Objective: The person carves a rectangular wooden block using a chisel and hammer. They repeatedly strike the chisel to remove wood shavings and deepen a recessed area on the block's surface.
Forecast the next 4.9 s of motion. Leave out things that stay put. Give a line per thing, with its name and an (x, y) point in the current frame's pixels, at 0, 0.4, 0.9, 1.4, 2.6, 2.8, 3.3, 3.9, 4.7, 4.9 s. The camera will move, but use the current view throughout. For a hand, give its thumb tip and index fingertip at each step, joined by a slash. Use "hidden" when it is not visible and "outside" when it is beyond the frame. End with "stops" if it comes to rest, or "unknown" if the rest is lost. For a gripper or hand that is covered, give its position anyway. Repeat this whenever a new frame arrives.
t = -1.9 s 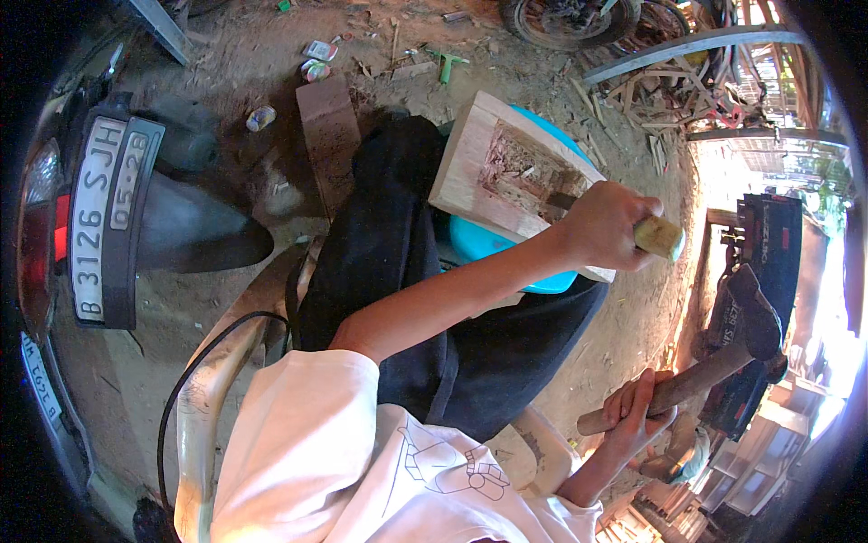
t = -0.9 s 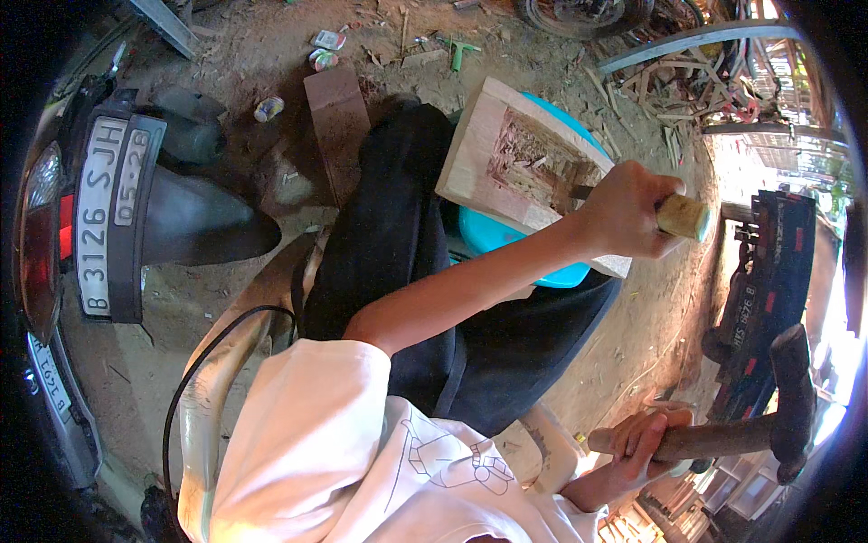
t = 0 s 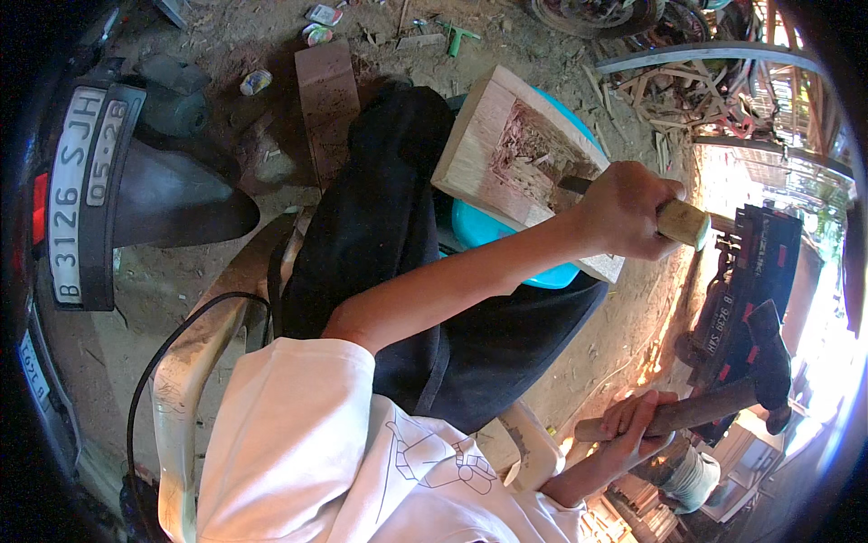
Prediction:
chisel with yellow-green handle: (674, 220) (680, 223) (681, 258) (683, 199) (677, 213) (675, 211) (678, 230) (673, 213) (671, 225) (669, 226)
hammer with wooden handle: (715, 405) (712, 392) (723, 399) (731, 386) (775, 378) (728, 323) (751, 360) (712, 324) (744, 375) (711, 333)
left hand: (678, 237)/(662, 215) (681, 239)/(669, 217) (664, 271)/(666, 246) (686, 211)/(673, 200) (682, 227)/(668, 211) (678, 227)/(665, 210) (674, 239)/(666, 223) (675, 231)/(665, 213) (676, 238)/(665, 221) (670, 240)/(659, 224)
right hand: (652, 392)/(650, 398) (655, 386)/(648, 397) (674, 399)/(667, 403) (669, 396)/(677, 390) (719, 384)/(725, 381) (666, 359)/(674, 365) (690, 362)/(698, 363) (666, 354)/(672, 351) (689, 371)/(692, 376) (655, 358)/(661, 360)

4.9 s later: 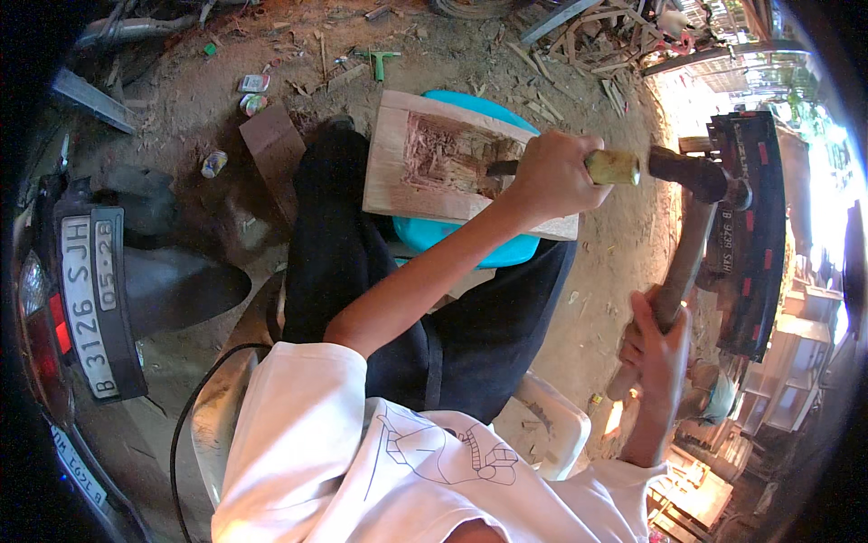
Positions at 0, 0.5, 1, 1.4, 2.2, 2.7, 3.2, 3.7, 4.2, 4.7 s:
chisel with yellow-green handle: (605, 167) (605, 169) (605, 167) (599, 169) (593, 175) (580, 166) (547, 149) (599, 178) (587, 193) (588, 169)
hammer with wooden handle: (686, 255) (744, 302) (714, 296) (665, 260) (709, 355) (723, 319) (658, 243) (666, 276) (670, 290) (696, 312)
left hand: (610, 180)/(594, 169) (613, 182)/(593, 169) (613, 182)/(596, 170) (611, 181)/(593, 172) (608, 189)/(584, 180) (591, 179)/(576, 168) (560, 162)/(558, 150) (605, 189)/(589, 180) (594, 197)/(583, 182) (600, 186)/(589, 170)
right hand: (635, 298)/(644, 298) (692, 305)/(697, 307) (659, 287)/(663, 288) (626, 294)/(630, 303) (661, 336)/(652, 349) (666, 303)/(659, 321) (608, 282)/(597, 310) (634, 301)/(637, 319) (630, 314)/(635, 329) (650, 333)/(652, 348)

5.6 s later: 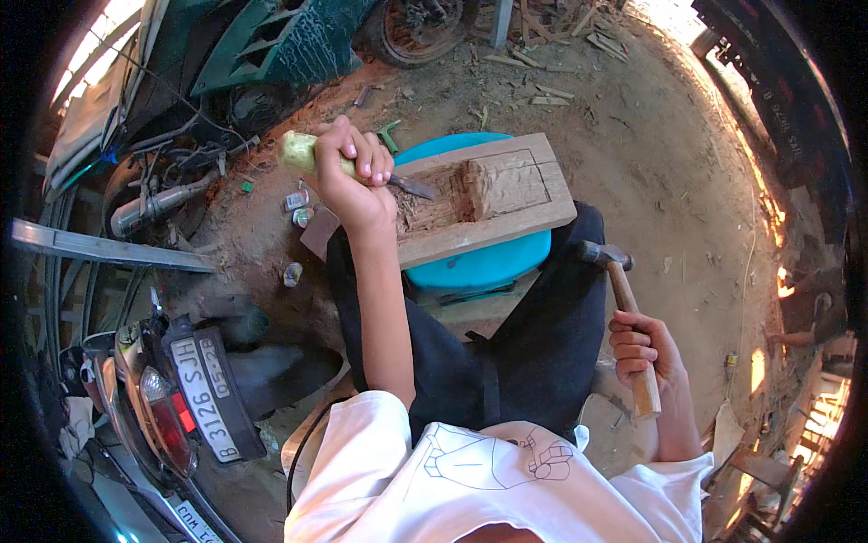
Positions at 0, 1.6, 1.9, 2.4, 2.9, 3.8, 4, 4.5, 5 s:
chisel with yellow-green handle: (332, 160) (387, 99) (365, 104) (319, 122) (337, 120) (398, 119) (391, 118) (373, 131) (385, 131)
left hand: (333, 118)/(346, 154) (422, 78)/(412, 93) (398, 88)/(385, 89) (335, 92)/(346, 125) (367, 96)/(363, 130) (435, 99)/(424, 132) (421, 91)/(415, 120) (392, 95)/(393, 119) (409, 98)/(407, 120)

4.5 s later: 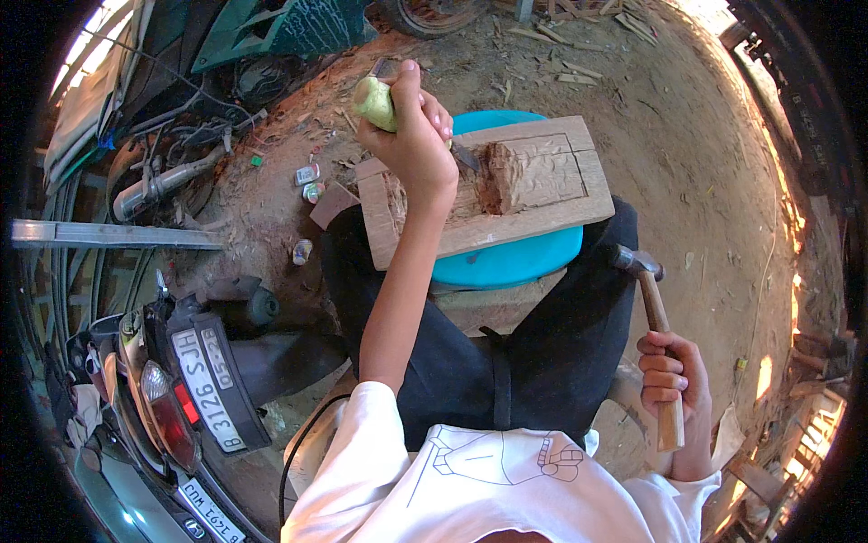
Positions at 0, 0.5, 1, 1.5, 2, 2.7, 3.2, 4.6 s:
chisel with yellow-green handle: (384, 109) (399, 109) (485, 107) (555, 94) (563, 100) (425, 67) (607, 129) (598, 145)
hammer with wooden handle: (656, 316) (656, 316) (682, 314) (838, 315) (839, 268) (791, 239) (783, 225) (765, 215)
left hand: (407, 66)/(409, 94) (429, 69)/(426, 96) (521, 91)/(511, 112) (571, 95)/(546, 102) (580, 100)/(558, 107) (460, 41)/(455, 67) (632, 132)/(601, 131) (617, 147)/(576, 136)
right hand: (656, 333)/(669, 347) (655, 333)/(671, 348) (647, 358)/(653, 364) (726, 320)/(746, 312) (737, 275)/(744, 289) (734, 263)/(729, 286) (736, 266)/(728, 263) (736, 259)/(719, 255)

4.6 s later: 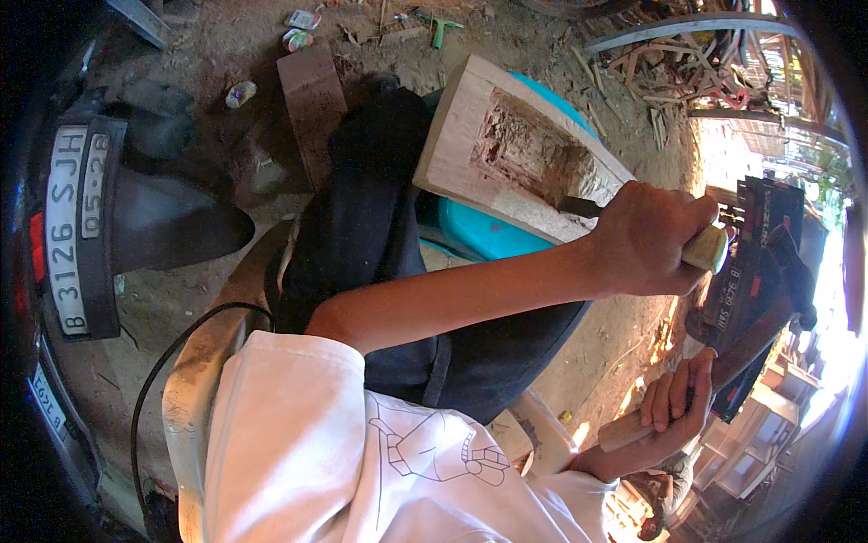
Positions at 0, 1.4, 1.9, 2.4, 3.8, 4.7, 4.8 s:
chisel with yellow-green handle: (698, 247) (696, 282) (688, 310) (676, 248) (678, 245) (673, 242) (671, 239)
hammer with wooden handle: (742, 353) (759, 409) (737, 452) (723, 418) (732, 405) (711, 393) (702, 363)
left hand: (706, 258)/(693, 230) (705, 290)/(692, 261) (668, 314)/(679, 282) (680, 260)/(675, 232) (670, 247)/(671, 230) (672, 247)/(666, 230) (675, 240)/(660, 229)
right hand: (710, 363)/(703, 355) (706, 409)/(698, 407) (683, 439)/(684, 426) (675, 417)/(663, 423) (667, 401)/(681, 400) (640, 381)/(649, 386) (635, 377)/(642, 381)

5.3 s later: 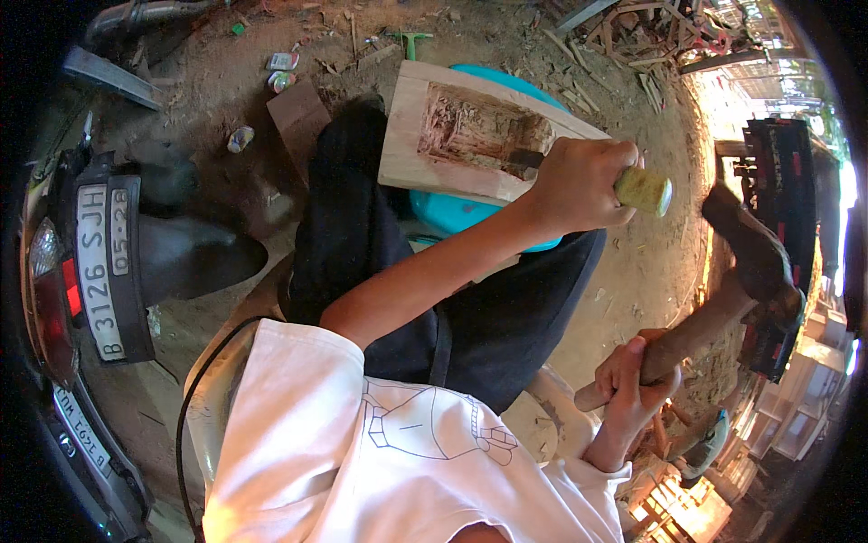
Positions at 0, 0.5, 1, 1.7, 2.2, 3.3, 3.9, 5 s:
chisel with yellow-green handle: (636, 189) (626, 183) (625, 169) (635, 166) (615, 122) (626, 131) (643, 154) (637, 167)
hammer with wooden handle: (703, 326) (696, 342) (702, 323) (697, 310) (757, 404) (751, 349) (771, 343) (744, 308)
left hand: (639, 185)/(618, 177) (628, 194)/(625, 171) (627, 179)/(624, 160) (633, 181)/(623, 164) (631, 132)/(627, 123) (634, 139)/(614, 132) (640, 166)/(628, 149) (635, 177)/(623, 160)
right hand: (626, 340)/(637, 336) (627, 342)/(637, 335) (647, 321)/(646, 323) (641, 322)/(642, 318) (711, 383)/(718, 361) (710, 347)/(691, 350) (713, 357)/(713, 327) (680, 300)/(683, 302)

